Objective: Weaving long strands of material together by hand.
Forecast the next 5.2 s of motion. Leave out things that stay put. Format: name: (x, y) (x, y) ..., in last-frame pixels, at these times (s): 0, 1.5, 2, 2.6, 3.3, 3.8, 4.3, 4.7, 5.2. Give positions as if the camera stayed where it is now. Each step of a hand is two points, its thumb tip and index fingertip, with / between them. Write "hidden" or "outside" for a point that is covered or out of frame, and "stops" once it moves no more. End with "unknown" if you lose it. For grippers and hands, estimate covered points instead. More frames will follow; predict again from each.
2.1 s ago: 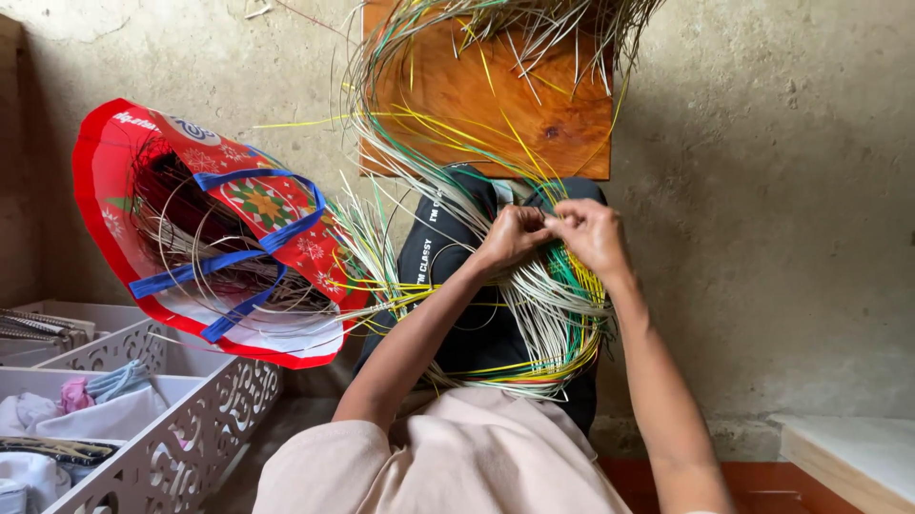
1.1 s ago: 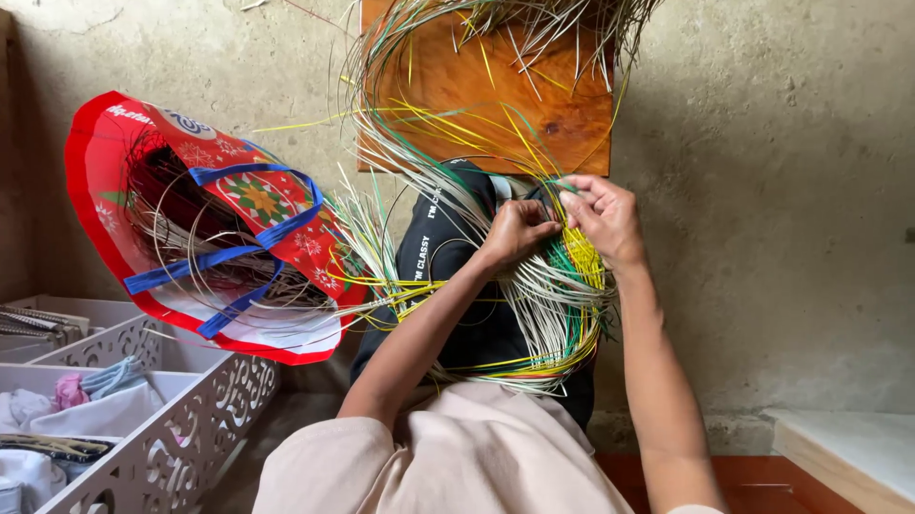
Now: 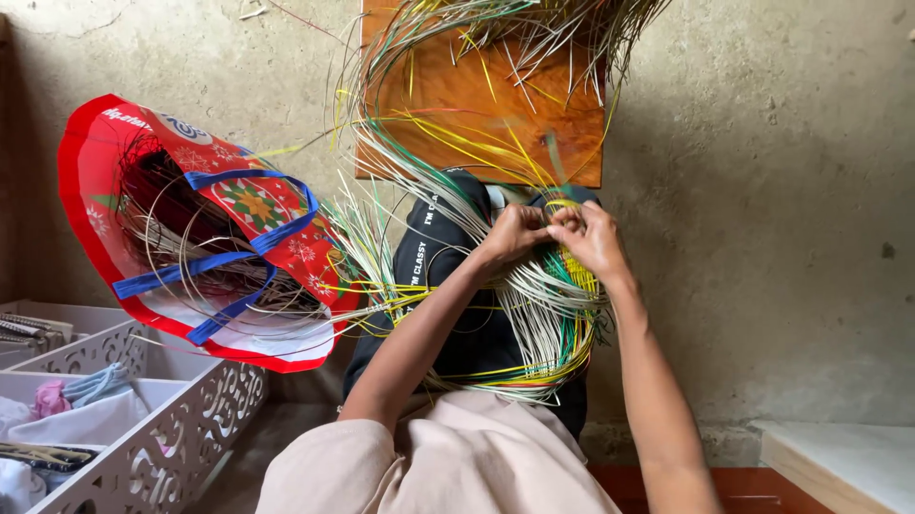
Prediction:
right hand: (549, 233)/(555, 221) (572, 240)/(579, 261) (571, 229)/(568, 238) (548, 227)/(558, 224) (583, 236)/(593, 248) (566, 196)/(571, 173) (579, 240)/(588, 256) (553, 224)/(555, 214) (570, 200)/(570, 194)

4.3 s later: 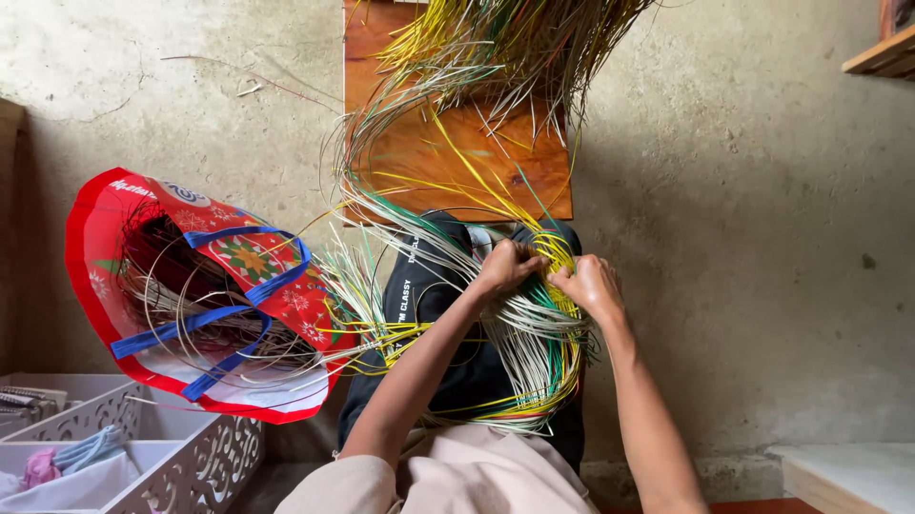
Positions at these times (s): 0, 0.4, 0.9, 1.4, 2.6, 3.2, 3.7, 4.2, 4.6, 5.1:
partly woven bundle of yellow, green and white strands: (533, 314) (533, 315) (533, 316) (535, 317) (536, 315) (528, 311) (527, 297) stops
left hand: (544, 263)/(540, 268) (541, 263)/(530, 265) (543, 260)/(540, 263) (541, 261)/(538, 264) (543, 254)/(537, 255) (548, 248)/(535, 236) (591, 234)/(595, 222) (585, 175)/(583, 163) (644, 136)/(633, 133) (541, 90)/(541, 114)
right hand: (562, 272)/(572, 286) (535, 258)/(536, 249) (549, 235)/(549, 229) (568, 265)/(573, 277) (573, 260)/(582, 269) (554, 263)/(556, 232) (578, 258)/(589, 229) (612, 280)/(623, 249) (635, 279)/(646, 245) (664, 343)/(679, 301)

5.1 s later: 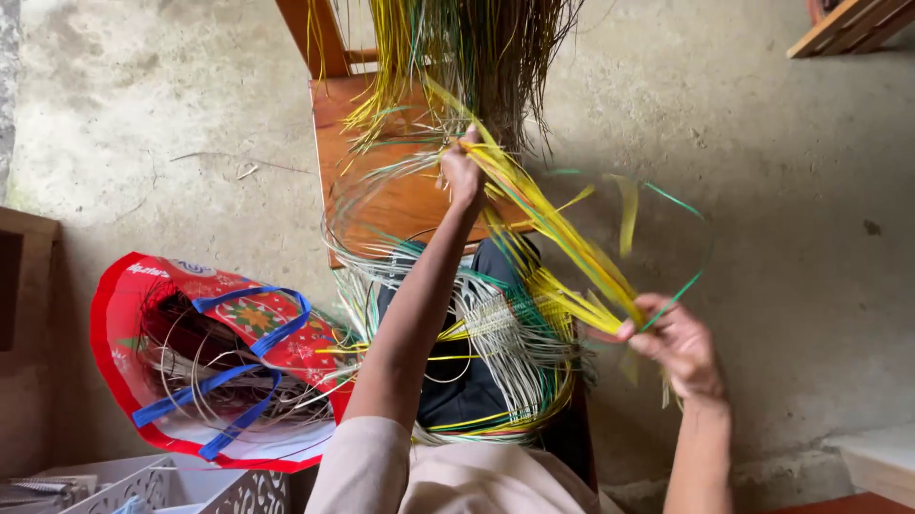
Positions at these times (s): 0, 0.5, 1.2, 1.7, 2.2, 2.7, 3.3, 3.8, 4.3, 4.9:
partly woven bundle of yellow, green and white strands: (503, 317) (484, 310) (474, 317) (463, 319) (467, 324) (466, 320) (450, 332) (470, 322) (464, 323) (472, 326)
left hand: (478, 130)/(485, 150) (425, 120)/(419, 136) (321, 116)/(319, 125) (369, 285)/(355, 308) (457, 247)/(453, 244) (304, 93)/(241, 86) (348, 254)/(351, 245) (435, 262)/(430, 272) unknown
right hand: (630, 342)/(637, 299) (565, 369)/(567, 356) (617, 361)/(619, 365) (504, 302)/(517, 276) (465, 355)/(491, 294) (466, 350)/(492, 289) (473, 373)/(508, 301) (502, 344)/(525, 298) (502, 352)/(529, 302) (511, 358)/(533, 309)

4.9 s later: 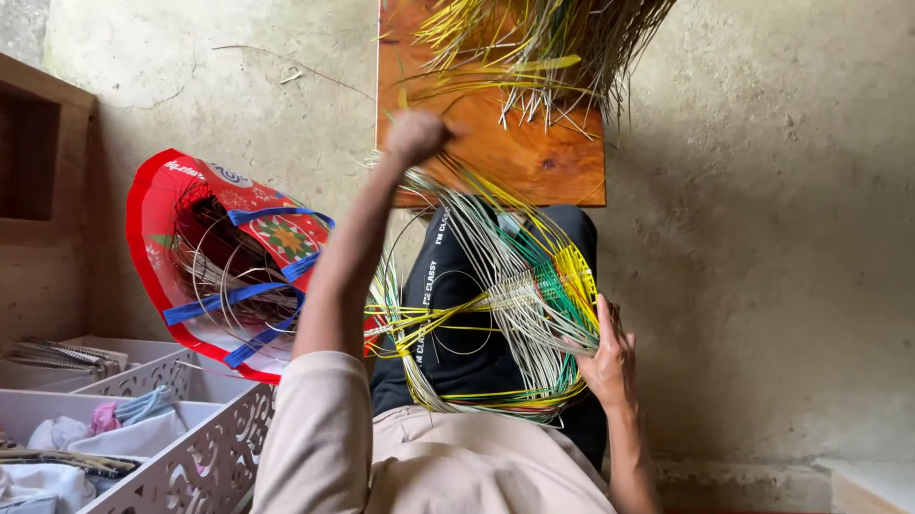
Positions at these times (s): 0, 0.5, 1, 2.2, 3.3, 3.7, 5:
partly woven bundle of yellow, green and white strands: (529, 297) (526, 299) (529, 296) (548, 295) (537, 285) (541, 299) (536, 299)
left hand: (448, 130)/(435, 129) (567, 236)/(556, 225) (564, 227)/(551, 226) (587, 235)/(584, 231) (590, 252)/(578, 241) (584, 243)/(572, 228) (567, 222)/(563, 214)
right hand: (562, 338)/(598, 293) (562, 340)/(597, 292) (567, 355)/(603, 293) (610, 233)/(598, 247) (565, 276)/(561, 282) (608, 261)/(595, 250) (589, 237)/(572, 236)

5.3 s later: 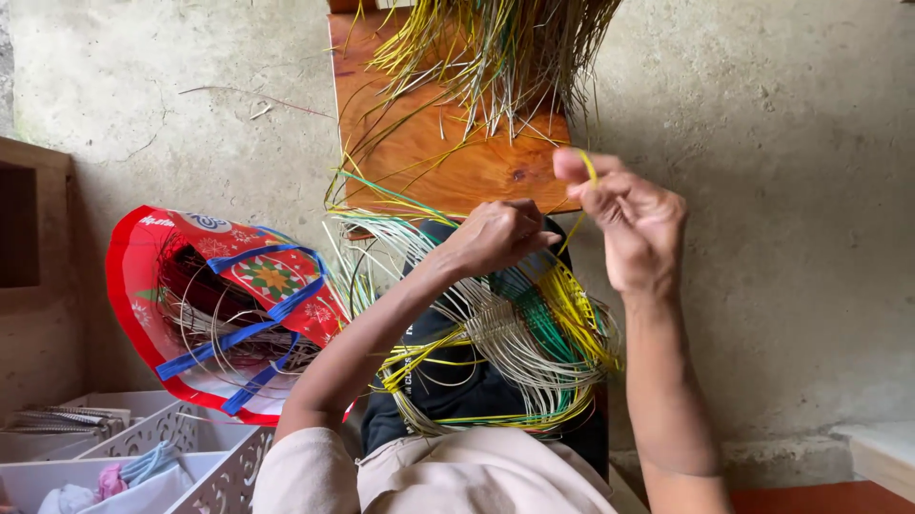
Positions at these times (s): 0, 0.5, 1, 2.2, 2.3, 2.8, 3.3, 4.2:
left hand: (545, 242)/(524, 247) (532, 242)/(521, 231) (547, 257)/(547, 247) (468, 331)/(464, 330) (466, 337)/(464, 339) (461, 328)/(460, 331) (464, 325)/(460, 328) (437, 297)/(438, 301)
right hand: (574, 199)/(570, 211) (547, 230)/(547, 240) (652, 173)/(636, 165) (568, 237)/(559, 233) (562, 240)/(554, 238) (565, 239)/(557, 242) (570, 257)/(563, 240) (475, 292)/(477, 294)

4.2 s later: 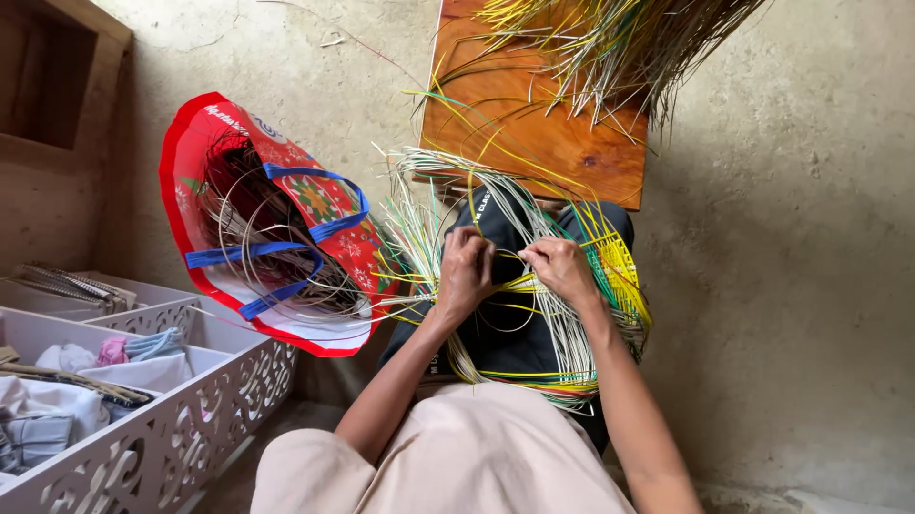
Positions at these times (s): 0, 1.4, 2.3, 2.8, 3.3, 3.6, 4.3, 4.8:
partly woven bundle of yellow, green and white strands: (558, 294) (564, 291) (570, 288) (571, 292) (574, 293) (578, 289) (568, 278) (567, 277)
left hand: (490, 248)/(489, 253) (526, 280)/(522, 290) (521, 282)/(514, 296) (455, 337)/(449, 346) (468, 301)/(480, 329) (508, 285)/(481, 289) (511, 285)/(506, 296) (460, 310)/(458, 314)
right hand: (523, 255)/(524, 258) (530, 252)/(531, 256) (523, 289)/(514, 288) (525, 300)/(510, 278) (528, 300)/(512, 276) (528, 301)/(513, 278) (526, 296)/(510, 273) (527, 289)/(512, 268)

